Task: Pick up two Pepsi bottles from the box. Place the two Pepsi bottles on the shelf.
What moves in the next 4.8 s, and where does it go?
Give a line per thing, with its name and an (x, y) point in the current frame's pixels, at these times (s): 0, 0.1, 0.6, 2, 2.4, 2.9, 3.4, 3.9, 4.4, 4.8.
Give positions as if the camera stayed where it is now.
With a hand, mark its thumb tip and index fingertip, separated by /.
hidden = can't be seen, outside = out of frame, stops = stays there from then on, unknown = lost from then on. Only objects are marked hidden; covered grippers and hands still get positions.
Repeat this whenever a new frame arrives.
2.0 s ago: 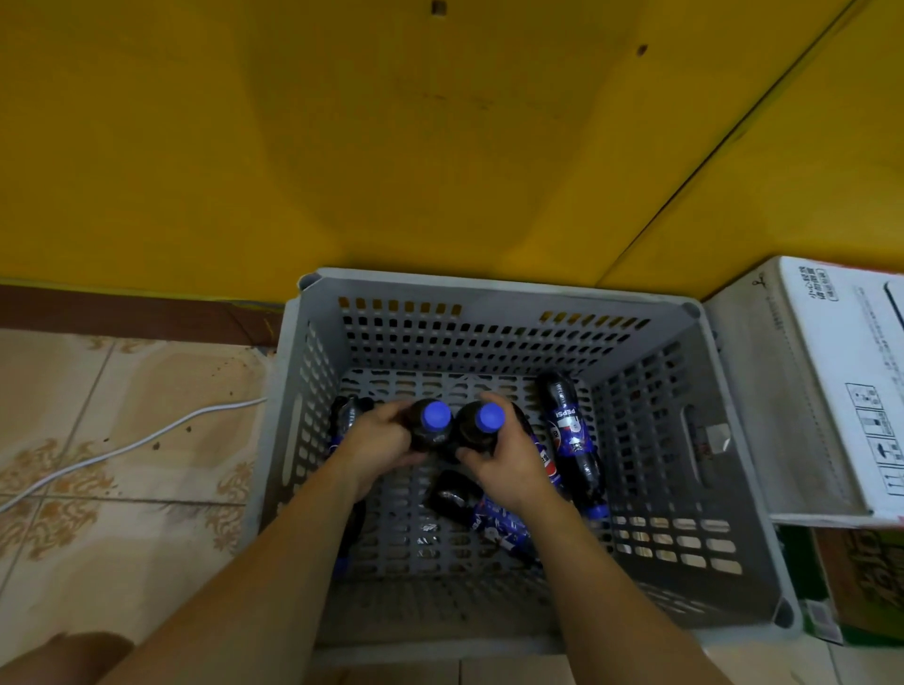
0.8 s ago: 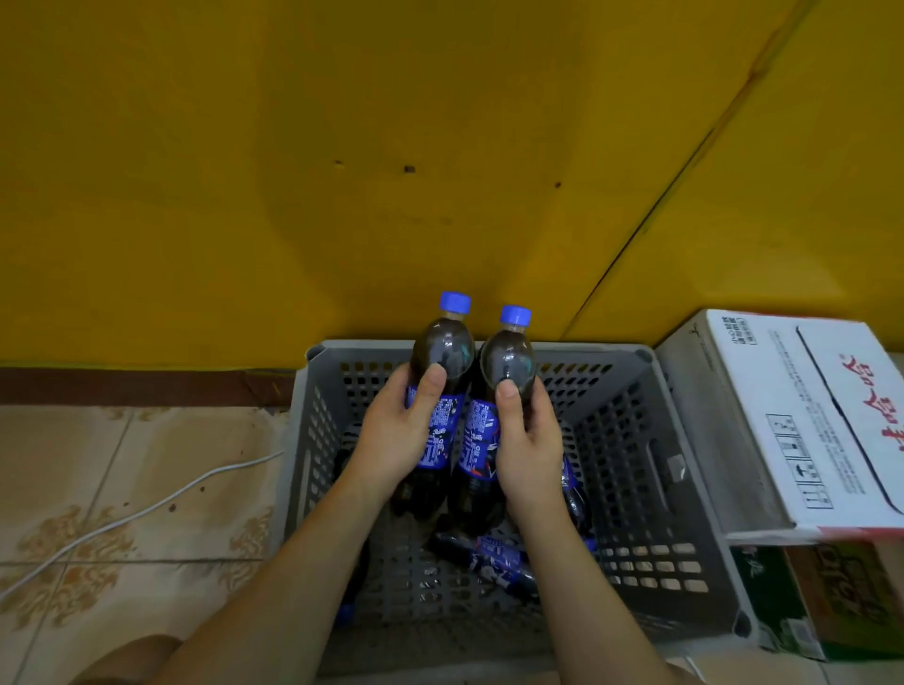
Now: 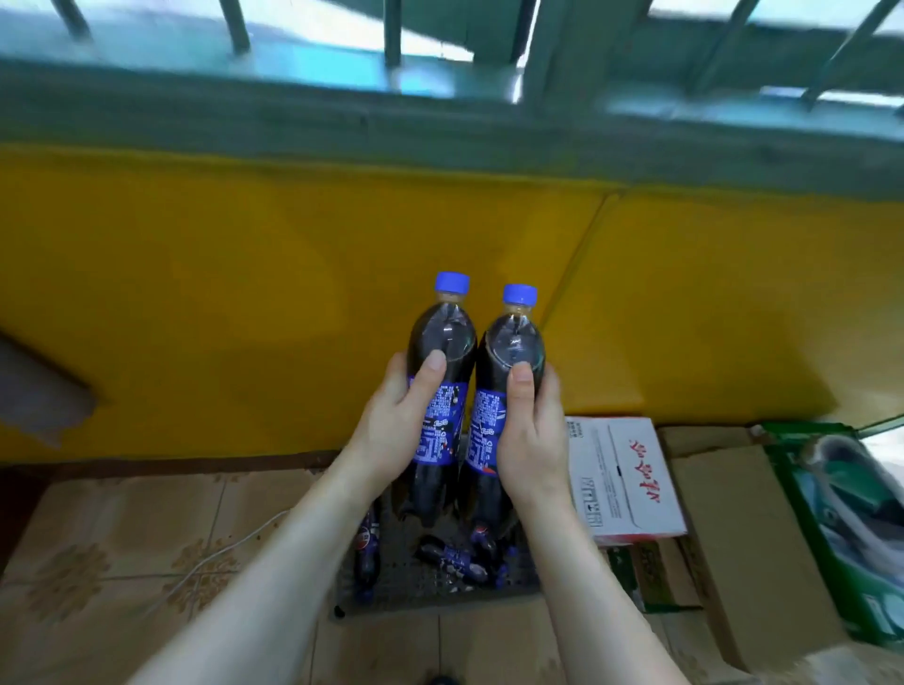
Pepsi bottle with blue cap: (435, 403) (446, 368) hidden hidden hidden hidden hidden hidden hidden hidden
Pepsi bottle with blue cap: (499, 412) (526, 384) hidden hidden hidden hidden hidden hidden hidden hidden
left hand: (441, 347)/(444, 341) (452, 304)/(454, 307) unknown
right hand: (524, 363)/(516, 348) (551, 320)/(537, 308) unknown

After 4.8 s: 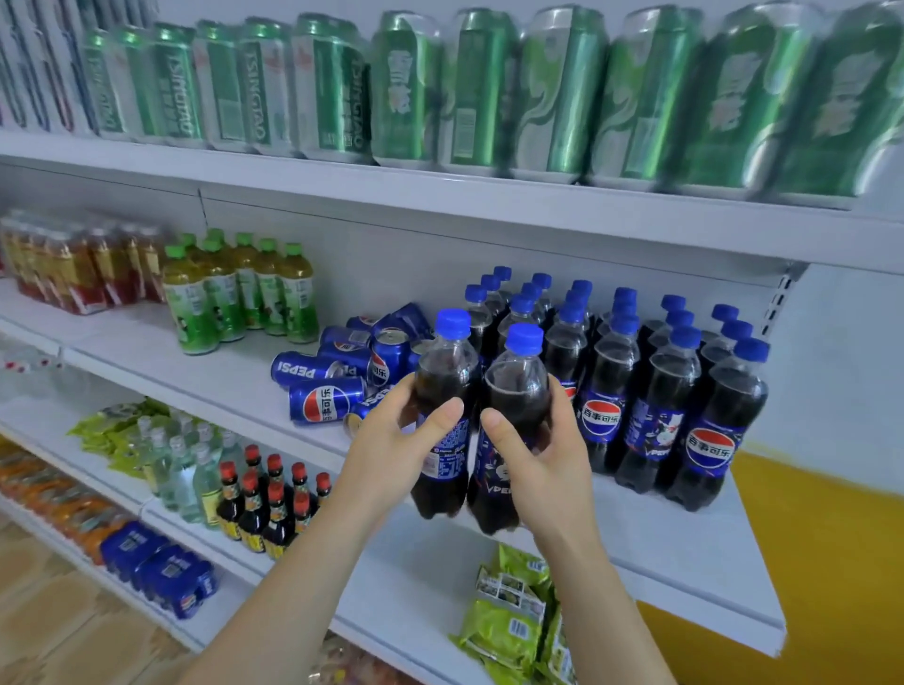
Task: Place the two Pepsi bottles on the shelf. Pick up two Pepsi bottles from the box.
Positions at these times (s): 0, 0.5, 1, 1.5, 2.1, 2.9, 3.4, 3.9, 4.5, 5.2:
Pepsi bottle with blue cap: (444, 417) (400, 338) (401, 352) (423, 352) (430, 351) (387, 327) (387, 327) hidden hidden hidden
Pepsi bottle with blue cap: (507, 428) (471, 377) (468, 384) (491, 385) (497, 383) (459, 366) (459, 366) hidden hidden hidden
left hand: (462, 396)/(452, 372) (444, 361)/(444, 343) (445, 406)/(441, 367) (451, 422)/(443, 377) (456, 418)/(449, 375) (456, 383)/(454, 362) (567, 439)/(577, 420) outside unknown
right hand: (487, 411)/(521, 366) (464, 375)/(503, 346) (467, 407)/(510, 367) (467, 439)/(507, 408) (474, 435)/(515, 409) (513, 407)/(553, 384) (652, 494)/(720, 485) unknown

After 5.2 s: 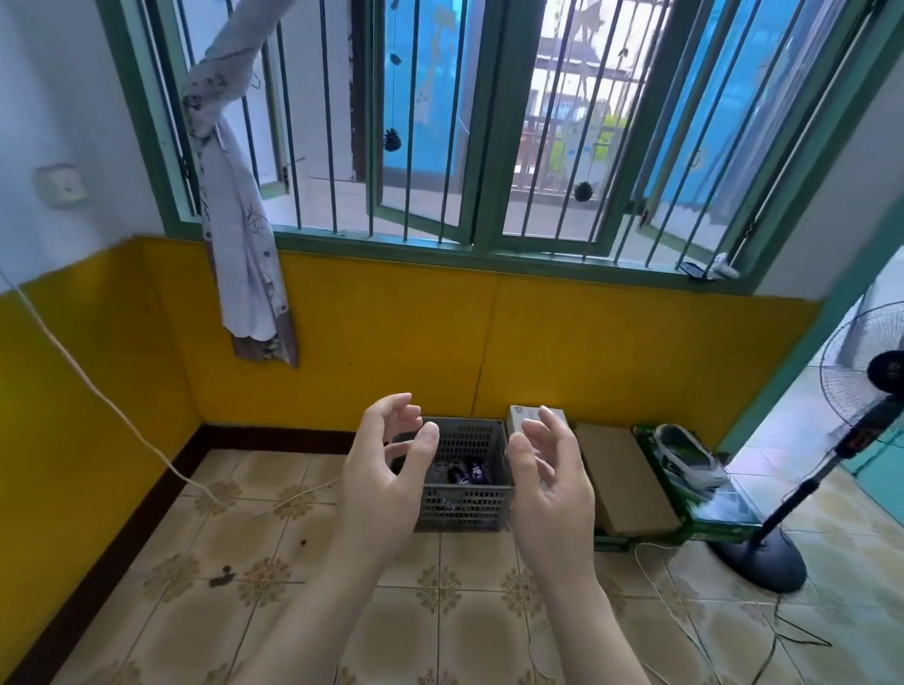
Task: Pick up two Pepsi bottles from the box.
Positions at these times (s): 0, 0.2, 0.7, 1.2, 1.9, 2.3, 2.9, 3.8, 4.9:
Pepsi bottle with blue cap: hidden hidden hidden (452, 482) (452, 482) (452, 482) (452, 482) (454, 497) (440, 459)
Pepsi bottle with blue cap: hidden hidden (463, 479) (463, 479) (463, 479) (463, 479) (463, 479) (463, 484) (460, 461)
left hand: (428, 420)/(413, 388) (419, 371)/(409, 350) (451, 333)/(447, 324) (473, 308)/(469, 303) (456, 334)/(454, 335) (458, 395)/(454, 395) (454, 480)/(451, 470) (445, 499)/(455, 493) (441, 474)/(437, 461)
right hand: (523, 426)/(538, 399) (501, 385)/(519, 364) (508, 344)/(521, 334) (508, 304)/(517, 302) (482, 338)/(490, 338) (474, 403)/(483, 400) (462, 471)/(470, 460) (471, 490)/(473, 475) (457, 459)/(466, 449)

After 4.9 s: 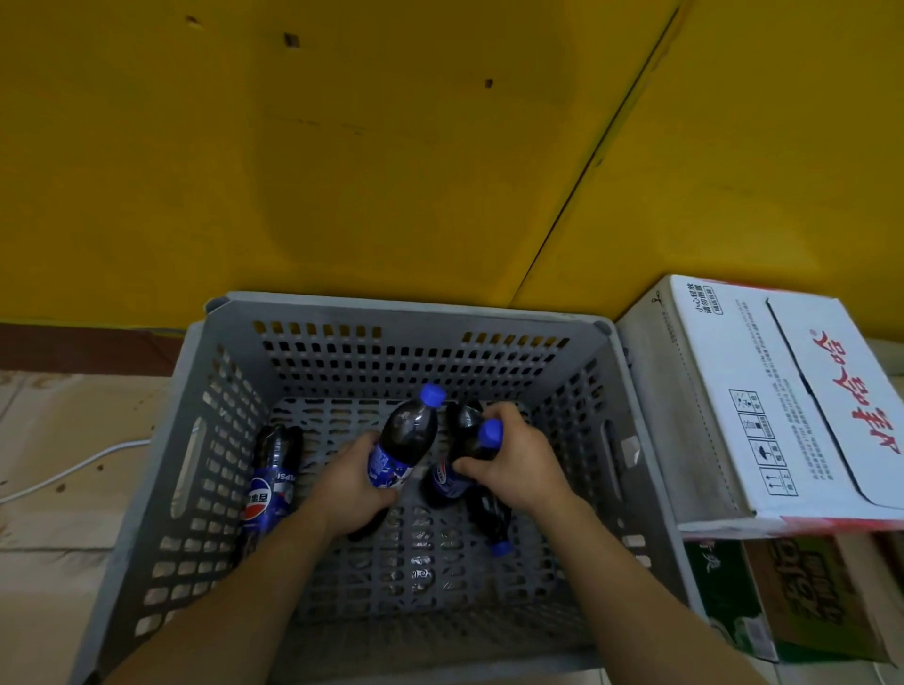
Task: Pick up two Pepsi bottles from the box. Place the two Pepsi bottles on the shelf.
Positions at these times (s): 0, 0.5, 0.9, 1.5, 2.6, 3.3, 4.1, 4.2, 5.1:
Pepsi bottle with blue cap: (394, 458) (410, 457) (410, 435) (548, 106) hidden hidden hidden hidden hidden
Pepsi bottle with blue cap: (463, 463) (461, 466) (466, 452) (585, 328) hidden hidden hidden hidden hidden
left hand: (399, 497)/(388, 442) (424, 484)/(407, 438) (426, 417)/(423, 405) (511, 117)/(508, 162) unknown
right hand: (455, 463)/(482, 421) (439, 486)/(462, 428) (457, 427)/(471, 401) (704, 166)/(604, 204) unknown

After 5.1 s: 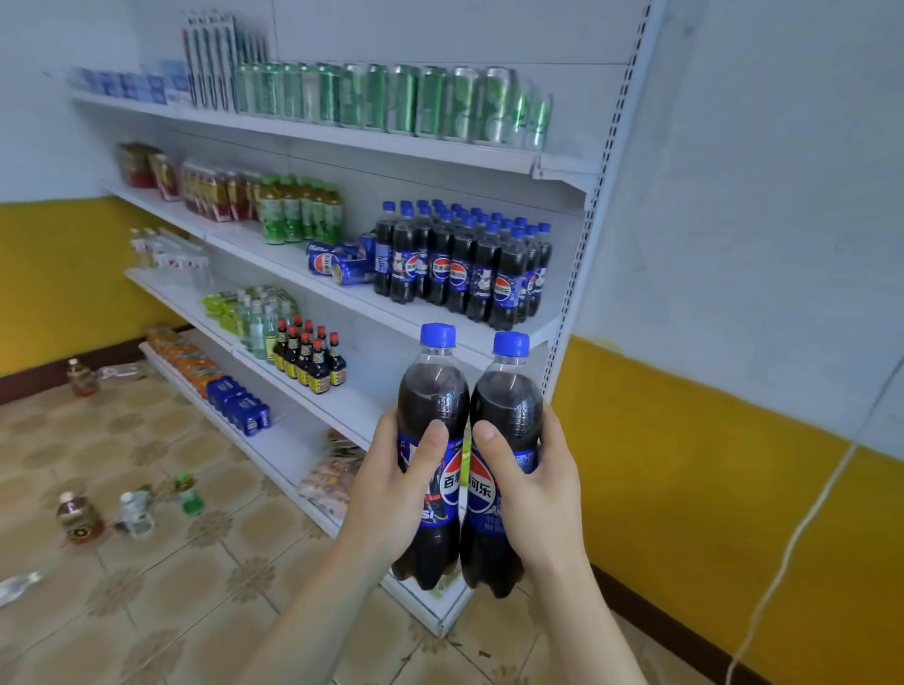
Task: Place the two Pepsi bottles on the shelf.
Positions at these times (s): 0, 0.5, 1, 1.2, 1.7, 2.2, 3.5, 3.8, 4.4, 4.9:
Pepsi bottle with blue cap: (429, 458) (354, 364) (342, 304) (363, 289) (394, 253) (396, 251) (423, 266) (425, 265) (422, 261) (402, 244)
Pepsi bottle with blue cap: (500, 466) (401, 365) (371, 304) (389, 290) (417, 254) (410, 250) (440, 268) (441, 266) (441, 266) (421, 247)
left hand: (440, 424)/(439, 401) (369, 346)/(368, 326) (356, 297)/(353, 282) (374, 284)/(372, 268) (406, 257)/(403, 243) (409, 257)/(409, 245) (415, 307)/(402, 295) (416, 310)/(402, 295) (417, 291)/(406, 286) (419, 253)/(427, 256)
right hand: (476, 424)/(502, 387) (391, 347)/(429, 324) (370, 295)/(399, 277) (386, 280)/(416, 267) (417, 255)/(440, 243) (420, 255)/(441, 244) (426, 306)/(450, 296) (427, 305)/(450, 294) (428, 303)/(454, 290) (443, 274)/(473, 270)

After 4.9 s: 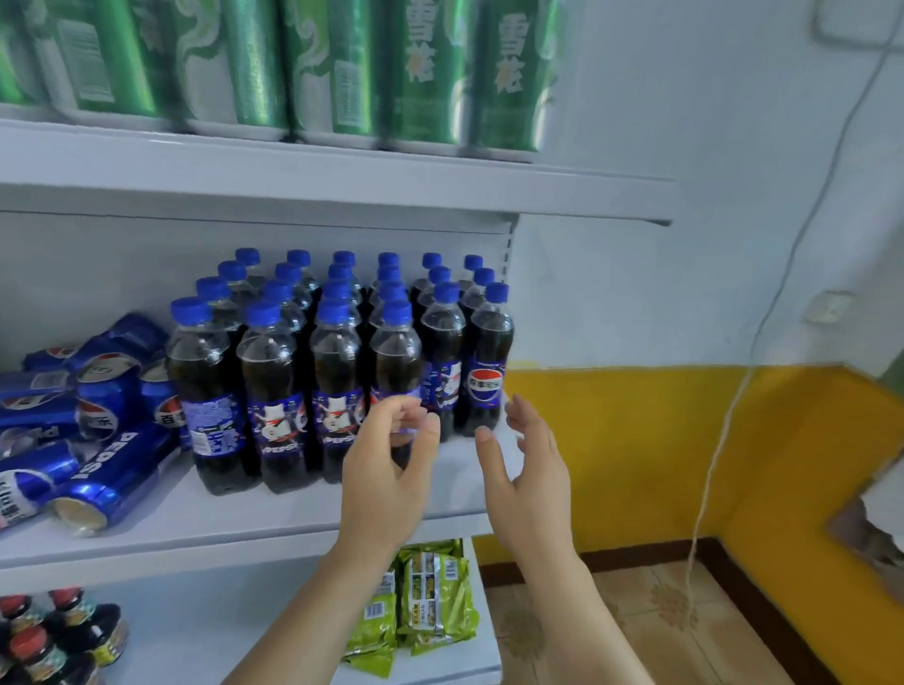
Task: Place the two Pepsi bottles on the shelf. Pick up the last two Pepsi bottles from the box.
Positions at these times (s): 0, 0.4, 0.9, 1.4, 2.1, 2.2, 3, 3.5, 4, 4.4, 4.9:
left hand: (431, 414)/(427, 404) (599, 451)/(597, 446) outside unknown
right hand: (484, 429)/(513, 390) (686, 490)/(726, 454) outside unknown

